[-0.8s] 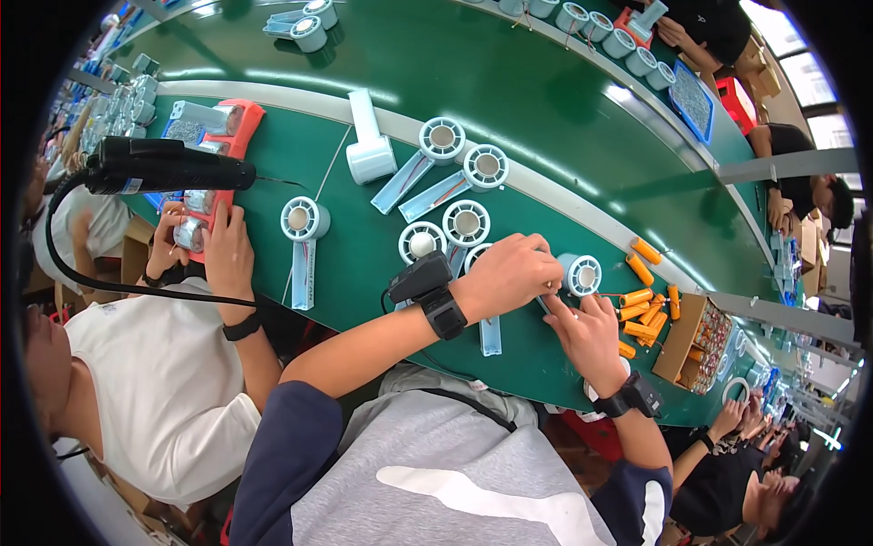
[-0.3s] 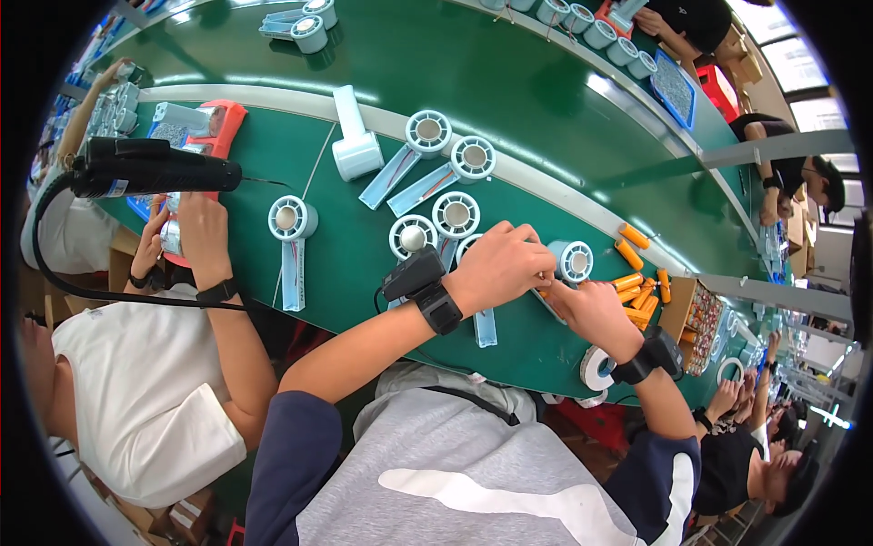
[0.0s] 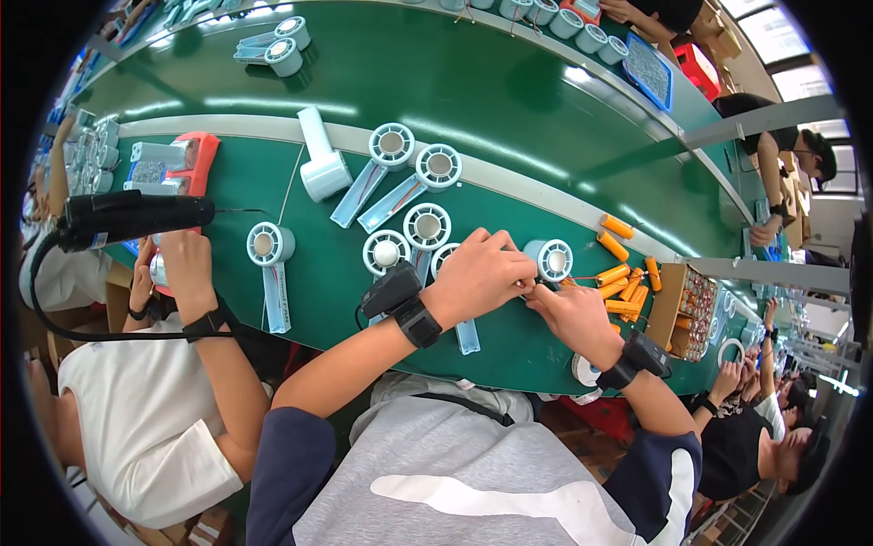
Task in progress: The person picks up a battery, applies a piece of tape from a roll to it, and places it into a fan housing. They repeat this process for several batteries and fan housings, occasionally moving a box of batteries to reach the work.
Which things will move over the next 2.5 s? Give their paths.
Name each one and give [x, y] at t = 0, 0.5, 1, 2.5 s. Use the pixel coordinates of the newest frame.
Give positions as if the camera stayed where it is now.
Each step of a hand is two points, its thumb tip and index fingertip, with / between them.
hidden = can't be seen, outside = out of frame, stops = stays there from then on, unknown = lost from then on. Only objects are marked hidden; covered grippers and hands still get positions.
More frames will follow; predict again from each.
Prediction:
left hand: [522, 289]/[522, 283] [526, 295]/[523, 290] [526, 299]/[522, 294] [530, 301]/[525, 301]
right hand: [538, 308]/[545, 301] [538, 320]/[540, 309] [543, 321]/[543, 304] [551, 328]/[550, 309]

